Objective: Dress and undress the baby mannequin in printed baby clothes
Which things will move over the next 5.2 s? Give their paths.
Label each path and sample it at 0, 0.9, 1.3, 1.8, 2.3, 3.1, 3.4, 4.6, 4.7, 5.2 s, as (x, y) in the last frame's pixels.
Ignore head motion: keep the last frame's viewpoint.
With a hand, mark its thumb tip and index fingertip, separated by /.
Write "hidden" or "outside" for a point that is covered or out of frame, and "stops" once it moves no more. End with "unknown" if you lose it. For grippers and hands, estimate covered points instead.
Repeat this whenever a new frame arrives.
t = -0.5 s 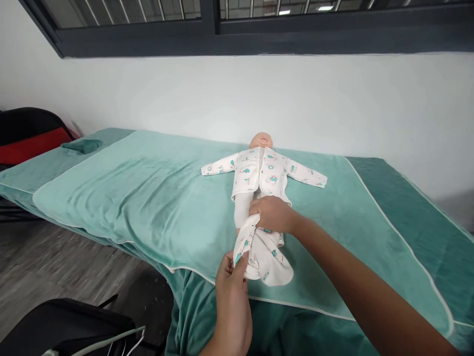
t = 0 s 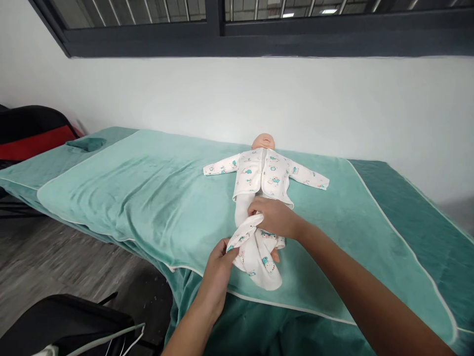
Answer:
printed white baby pants: (256, 252) (244, 230) (244, 215) (246, 213) (252, 220) (252, 223) (252, 223) (255, 225) (254, 224) (255, 209)
left hand: (241, 244)/(241, 246) (232, 207)/(230, 210) (235, 189)/(235, 192) (236, 186)/(235, 183) (229, 185)/(233, 191) (236, 168)/(234, 173) (209, 176)/(208, 179) (234, 207)/(234, 207) (235, 207)/(233, 208) (236, 171)/(232, 175)
right hand: (255, 218)/(251, 220) (255, 208)/(254, 212) (256, 194)/(257, 198) (254, 189)/(257, 195) (275, 187)/(277, 192) (287, 174)/(287, 178) (328, 194)/(327, 187) (278, 210)/(283, 214) (279, 204)/(284, 209) (283, 171)/(289, 177)

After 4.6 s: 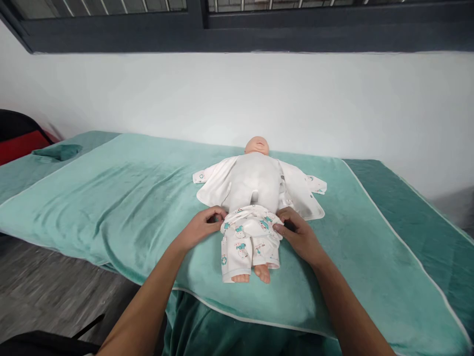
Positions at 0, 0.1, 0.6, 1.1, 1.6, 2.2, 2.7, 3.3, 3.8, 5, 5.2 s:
printed white baby pants: (250, 239) (249, 238) (249, 220) (247, 222) (248, 221) (252, 222) stops
left hand: (226, 221)/(226, 221) (227, 221)/(225, 222) (227, 179)/(223, 183) (234, 188)/(228, 186) (238, 187)/(238, 183) (238, 186)/(242, 184) (243, 178)/(245, 177) (236, 177)/(235, 174) (244, 181)/(239, 181) (231, 169)/(230, 171) (229, 169)/(227, 171)
right hand: (275, 223)/(281, 226) (276, 216)/(282, 220) (279, 177)/(285, 183) (274, 198)/(272, 196) (269, 205)/(267, 200) (271, 191)/(272, 183) (274, 185)/(272, 175) (276, 187)/(277, 181) (276, 190)/(279, 181) (276, 172)/(277, 173) (274, 171)/(275, 173)

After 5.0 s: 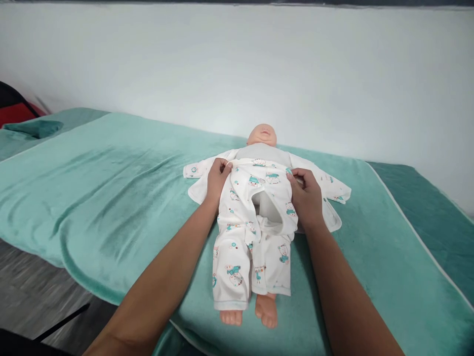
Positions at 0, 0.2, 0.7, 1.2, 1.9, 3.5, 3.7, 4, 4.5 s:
left hand: (231, 164)/(229, 167) (229, 164)/(226, 167) (238, 161)/(238, 160) (242, 148)/(238, 152) (240, 163)/(250, 156) (245, 176)/(249, 174) stops
right hand: (289, 175)/(289, 175) (286, 172)/(286, 174) (281, 165)/(282, 168) (278, 156)/(281, 161) (281, 163)/(271, 156) (279, 184)/(280, 176) (272, 187)/(274, 183) stops

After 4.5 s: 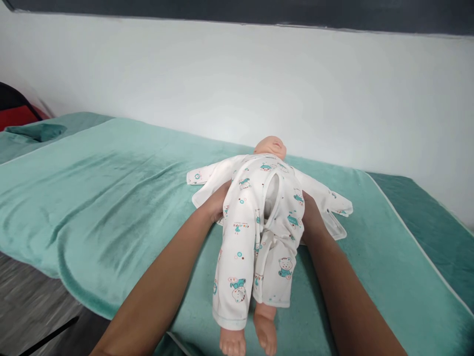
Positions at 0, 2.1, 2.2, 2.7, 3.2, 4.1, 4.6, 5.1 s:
right hand: (280, 199)/(280, 196) (283, 191)/(282, 192) (283, 191)/(280, 190) (283, 194)/(281, 190) (287, 192)/(282, 187) (286, 163)/(284, 164) (277, 159)/(282, 166) (291, 191)/(285, 175)

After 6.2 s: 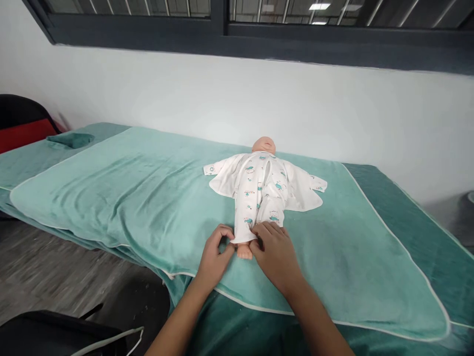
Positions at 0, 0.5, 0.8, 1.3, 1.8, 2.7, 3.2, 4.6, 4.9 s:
printed white baby pants: (259, 200) (260, 204) (261, 197) (265, 199) (263, 207) (264, 208) (262, 210) (262, 214) (262, 214)
left hand: (233, 241)/(233, 240) (236, 247)/(243, 240) (260, 239)/(267, 233) (264, 240)/(272, 238) (259, 257)/(270, 254) (250, 198)/(252, 192) (234, 206)/(236, 211) (221, 195)/(226, 195) (218, 195)/(222, 193)
right hand: (258, 240)/(253, 241) (283, 248)/(279, 238) (278, 240)/(275, 239) (284, 246)/(280, 250) (287, 267)/(286, 269) (280, 208)/(276, 213) (285, 217)/(280, 221) (287, 202)/(284, 199) (285, 205)/(285, 208)

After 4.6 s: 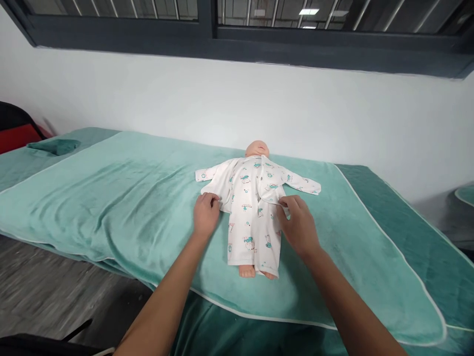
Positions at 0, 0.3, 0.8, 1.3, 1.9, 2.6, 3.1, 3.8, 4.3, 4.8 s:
left hand: (214, 201)/(219, 201) (210, 200)/(215, 199) (212, 195)/(209, 197) (222, 176)/(217, 175) (260, 201)/(268, 200) (239, 197)/(239, 205) (258, 151)/(260, 157) (257, 155)/(258, 158) (255, 154)/(257, 157) (258, 151)/(258, 154)
right hand: (281, 207)/(277, 204) (278, 210)/(278, 213) (262, 180)/(264, 166) (256, 160)/(256, 154) (246, 163)/(249, 160) (261, 156)/(260, 150) (266, 156)/(271, 160) (263, 162)/(266, 162) (262, 160)/(265, 162) (262, 153)/(264, 155)

